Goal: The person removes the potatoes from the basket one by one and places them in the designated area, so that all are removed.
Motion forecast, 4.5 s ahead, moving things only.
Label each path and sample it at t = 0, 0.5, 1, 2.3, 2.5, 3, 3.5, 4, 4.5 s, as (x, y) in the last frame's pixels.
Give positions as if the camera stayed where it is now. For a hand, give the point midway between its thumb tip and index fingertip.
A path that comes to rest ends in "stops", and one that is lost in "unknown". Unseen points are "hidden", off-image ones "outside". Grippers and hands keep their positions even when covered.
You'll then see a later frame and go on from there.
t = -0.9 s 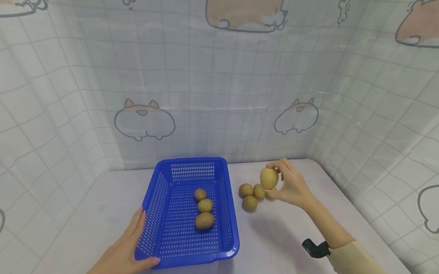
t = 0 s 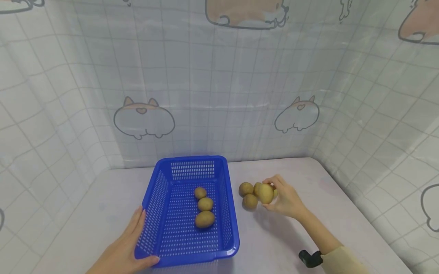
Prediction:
pale yellow oval potato: (266, 193) (264, 201) (264, 204) (266, 209) stops
right hand: (259, 197) (258, 204) (260, 207) (255, 195) (248, 191) (234, 188) (225, 184) (208, 185) (190, 188)

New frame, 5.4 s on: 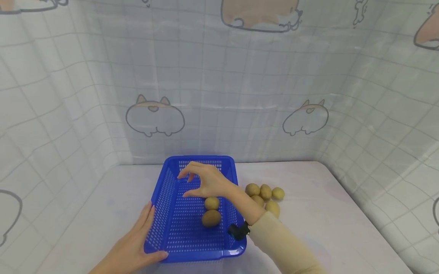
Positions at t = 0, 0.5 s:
right hand: (174, 189) (174, 198)

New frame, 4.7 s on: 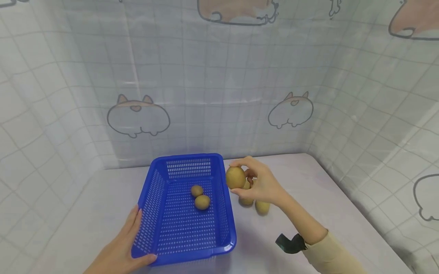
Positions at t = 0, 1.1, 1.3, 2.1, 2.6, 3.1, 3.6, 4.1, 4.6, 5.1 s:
large brownish potato: (235, 178) (265, 180) (271, 181) (283, 184) (283, 190) (280, 198) (276, 199) stops
right hand: (227, 181) (256, 184) (261, 184) (274, 187) (274, 194) (271, 200) (268, 201) (271, 203) (268, 187) (254, 179)

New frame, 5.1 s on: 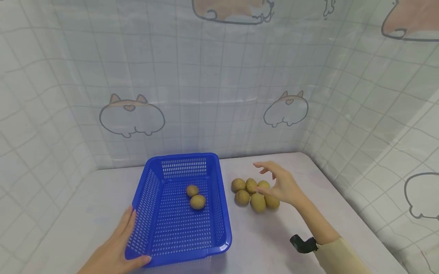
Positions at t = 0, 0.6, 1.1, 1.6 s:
right hand: (250, 178) (222, 177) (205, 178) (190, 181)

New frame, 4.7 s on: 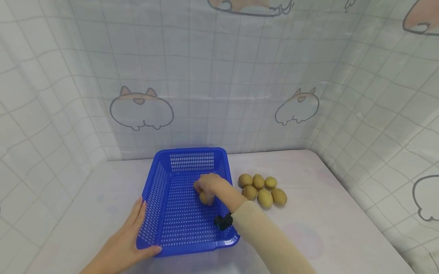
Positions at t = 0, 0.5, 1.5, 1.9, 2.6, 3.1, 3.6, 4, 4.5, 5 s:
round yellow potato: (205, 197) (190, 194) (182, 168) (190, 165) (207, 165) (221, 167) (236, 166) (251, 167) (263, 172) (267, 179)
right hand: (199, 200) (183, 197) (173, 170) (180, 168) (197, 169) (213, 169) (228, 169) (242, 170) (255, 175) (260, 181)

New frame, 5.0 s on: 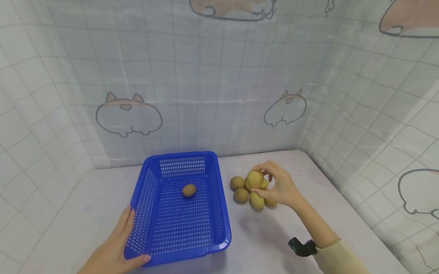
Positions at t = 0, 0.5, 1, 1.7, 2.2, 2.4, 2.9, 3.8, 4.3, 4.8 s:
round yellow potato: (255, 180) (255, 192) (252, 206) (249, 211) stops
right hand: (249, 182) (247, 195) (246, 209) (241, 214) (241, 212) (243, 204) (246, 192) (216, 187) (195, 186) (174, 186)

